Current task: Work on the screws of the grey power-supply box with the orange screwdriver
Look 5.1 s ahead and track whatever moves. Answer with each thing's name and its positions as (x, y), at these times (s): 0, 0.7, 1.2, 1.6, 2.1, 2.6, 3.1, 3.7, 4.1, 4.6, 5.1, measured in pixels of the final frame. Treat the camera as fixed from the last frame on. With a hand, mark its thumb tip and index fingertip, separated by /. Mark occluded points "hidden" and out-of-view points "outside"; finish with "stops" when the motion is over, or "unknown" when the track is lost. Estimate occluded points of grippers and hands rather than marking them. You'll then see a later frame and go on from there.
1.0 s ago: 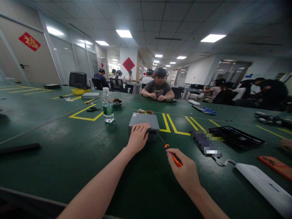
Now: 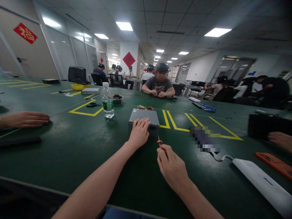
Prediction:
right hand: (161, 154)/(156, 150) (163, 151)/(161, 147) (161, 154)/(155, 151) (161, 155)/(154, 151) (160, 155)/(154, 151) (158, 156)/(156, 150) (162, 153)/(164, 149) (159, 155)/(160, 148) (160, 153)/(159, 150) stops

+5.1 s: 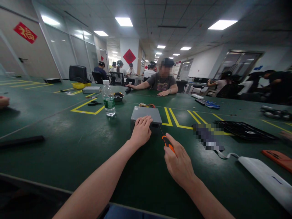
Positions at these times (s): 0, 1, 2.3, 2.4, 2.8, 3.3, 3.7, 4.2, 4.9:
orange and black screwdriver: (167, 142) (165, 144) (167, 143) (166, 143) (161, 145) (162, 144) (166, 139) (168, 139) (154, 143)
left hand: (149, 128)/(154, 121) (149, 128)/(153, 121) (148, 128)/(153, 121) (148, 128)/(153, 121) (148, 128)/(153, 121) (148, 128)/(154, 121) (148, 128)/(154, 121) (149, 127)/(154, 121) (152, 128)/(152, 129)
right hand: (167, 151)/(162, 149) (164, 149)/(164, 148) (167, 147)/(168, 147) (167, 146)/(167, 147) (163, 149)/(162, 150) (163, 147)/(162, 148) (167, 143)/(168, 143) (169, 142)/(170, 141) (153, 159)/(148, 148)

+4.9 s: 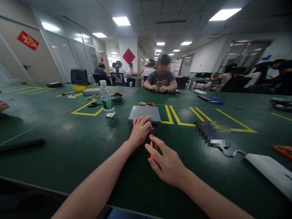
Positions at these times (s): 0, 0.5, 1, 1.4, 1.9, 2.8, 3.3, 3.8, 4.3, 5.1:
left hand: (151, 127)/(152, 128) (147, 127)/(152, 118) stops
right hand: (151, 159)/(146, 148) (147, 162)/(145, 153) (147, 164)/(144, 155) (148, 164)/(145, 153) (148, 164)/(143, 153) (150, 161)/(149, 154) (149, 162)/(149, 155) (149, 162)/(148, 154) (150, 165)/(147, 156) (151, 163)/(144, 155)

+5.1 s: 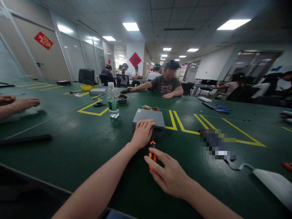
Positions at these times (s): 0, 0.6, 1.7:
orange and black screwdriver: (153, 151) (159, 146) (163, 151)
right hand: (154, 169)/(147, 159) (157, 155)/(155, 150) (161, 154)/(166, 156)

